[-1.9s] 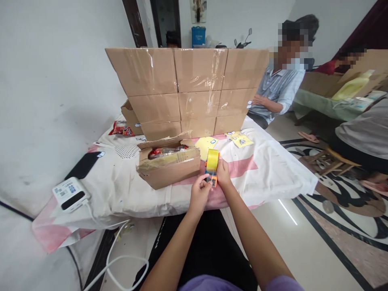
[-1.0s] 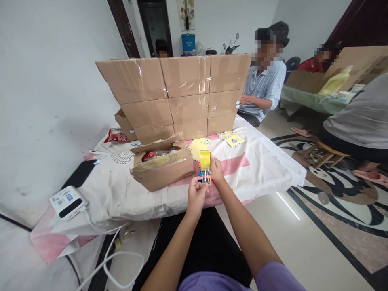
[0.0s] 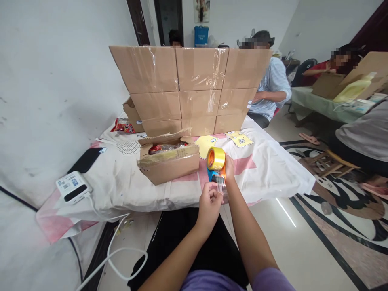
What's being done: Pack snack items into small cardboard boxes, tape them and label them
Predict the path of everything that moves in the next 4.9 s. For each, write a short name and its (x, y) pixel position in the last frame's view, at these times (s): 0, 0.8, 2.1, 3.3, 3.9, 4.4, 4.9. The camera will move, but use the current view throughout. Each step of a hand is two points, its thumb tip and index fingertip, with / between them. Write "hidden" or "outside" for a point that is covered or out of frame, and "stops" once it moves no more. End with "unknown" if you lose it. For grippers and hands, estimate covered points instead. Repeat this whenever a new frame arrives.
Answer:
orange and blue tape dispenser with yellow roll: (216, 165) (214, 166) (216, 166) (221, 165) (217, 169) (230, 157) (224, 161)
strip of clear tape: hidden hidden (212, 198) (212, 198) (194, 186) (180, 177) (170, 174)
left hand: (224, 193)/(219, 189) (218, 204)/(217, 200) (214, 201)/(220, 219) (213, 199)/(215, 209) (201, 193)/(197, 205) (183, 176)/(186, 180) (176, 174)/(177, 173)
right hand: (226, 150)/(224, 159) (222, 155)/(218, 161) (220, 154)/(216, 155) (226, 155)/(222, 155) (227, 153)/(219, 155) (239, 151)/(233, 148) (230, 153)/(241, 151)

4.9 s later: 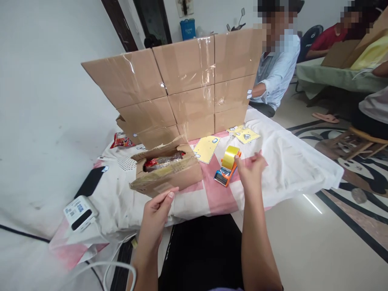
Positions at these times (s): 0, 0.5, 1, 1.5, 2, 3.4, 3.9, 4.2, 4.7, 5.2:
small cardboard box with taped flaps: (166, 170) (166, 170) (171, 171) (171, 171) (162, 170) (158, 169) stops
strip of clear tape: (169, 191) (171, 201) (182, 198) (197, 168) (128, 158) hidden hidden hidden hidden hidden
left hand: (174, 192)/(177, 188) (173, 202)/(175, 202) (154, 161)/(149, 144) (175, 176)/(167, 161) (173, 176)/(165, 166) (144, 182)/(145, 173) (213, 180)/(215, 173) (221, 173)/(223, 174) (223, 173)/(223, 172) (224, 171)/(219, 166)
right hand: (234, 157)/(247, 151) (185, 205)/(177, 210) (192, 195)/(189, 197) (204, 167)/(203, 170) (135, 160)/(137, 162) (231, 151)/(240, 145) (227, 157)/(223, 158) (225, 160)/(222, 161) (224, 161)/(222, 164) (229, 159)/(220, 160)

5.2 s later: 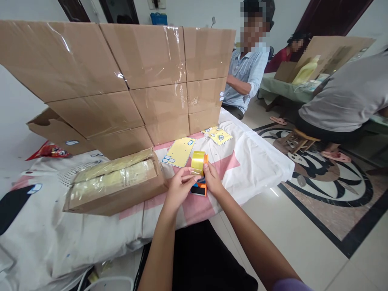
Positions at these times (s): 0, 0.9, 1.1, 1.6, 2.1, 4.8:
orange and blue tape dispenser with yellow roll: (198, 171) (200, 173) (199, 173) (200, 174) (201, 176) (214, 164)
left hand: (199, 177)/(194, 171) (198, 180)/(195, 174) (198, 180)/(193, 175) (201, 192)/(197, 185) (201, 196)/(201, 198) (186, 165)/(185, 165)
right hand: (204, 163)/(196, 164) (206, 162)/(197, 164) (205, 163)/(196, 164) (207, 162)/(200, 170) (207, 163)/(201, 171) (221, 159)/(218, 158)

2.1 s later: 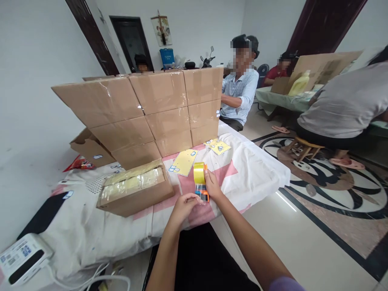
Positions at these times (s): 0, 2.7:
orange and blue tape dispenser with yellow roll: (200, 181) (212, 172)
left hand: (201, 199)/(201, 201) (188, 173)/(188, 174)
right hand: (205, 171)/(201, 178) (217, 167)/(216, 166)

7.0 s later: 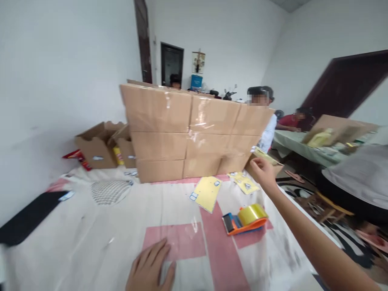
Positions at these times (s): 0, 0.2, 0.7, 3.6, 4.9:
small cardboard box with taped flaps: (97, 147) (97, 147) (98, 145) (144, 225) (149, 240)
red snack packet: (76, 158) (76, 158) (76, 158) (122, 225) (169, 251)
left hand: (169, 263)/(170, 247) (169, 262)/(171, 248) (167, 251)/(169, 246) (168, 196)/(166, 196) (113, 243)/(96, 213)
right hand: (251, 162)/(251, 161) (160, 182)/(160, 186) (88, 151)/(85, 152) (186, 196)/(184, 194) (185, 205)/(181, 196)

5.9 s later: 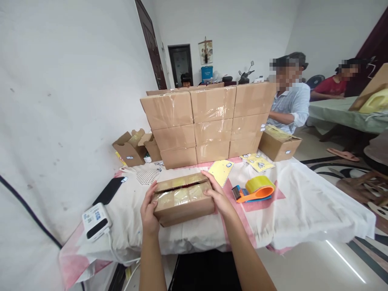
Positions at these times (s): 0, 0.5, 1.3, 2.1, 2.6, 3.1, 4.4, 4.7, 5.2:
orange and blue tape dispenser with yellow roll: (255, 191) (255, 191) (255, 191) (254, 190) (239, 190) (241, 192) (238, 193) (236, 198) (229, 218)
left hand: (155, 201)/(159, 186) (188, 199)/(190, 187) (194, 197)/(190, 186) (194, 197)/(190, 187) (219, 208)/(226, 201) (234, 206)/(236, 209) (231, 240)/(228, 247) (225, 243)/(222, 250) (219, 252)/(219, 263)
right hand: (207, 193)/(201, 173) (207, 189)/(199, 179) (211, 187)/(207, 175) (268, 188)/(266, 192) (240, 183)/(238, 185) (258, 190)/(239, 193) (237, 185)/(235, 188) (238, 190)/(233, 192) (228, 191)/(224, 195)

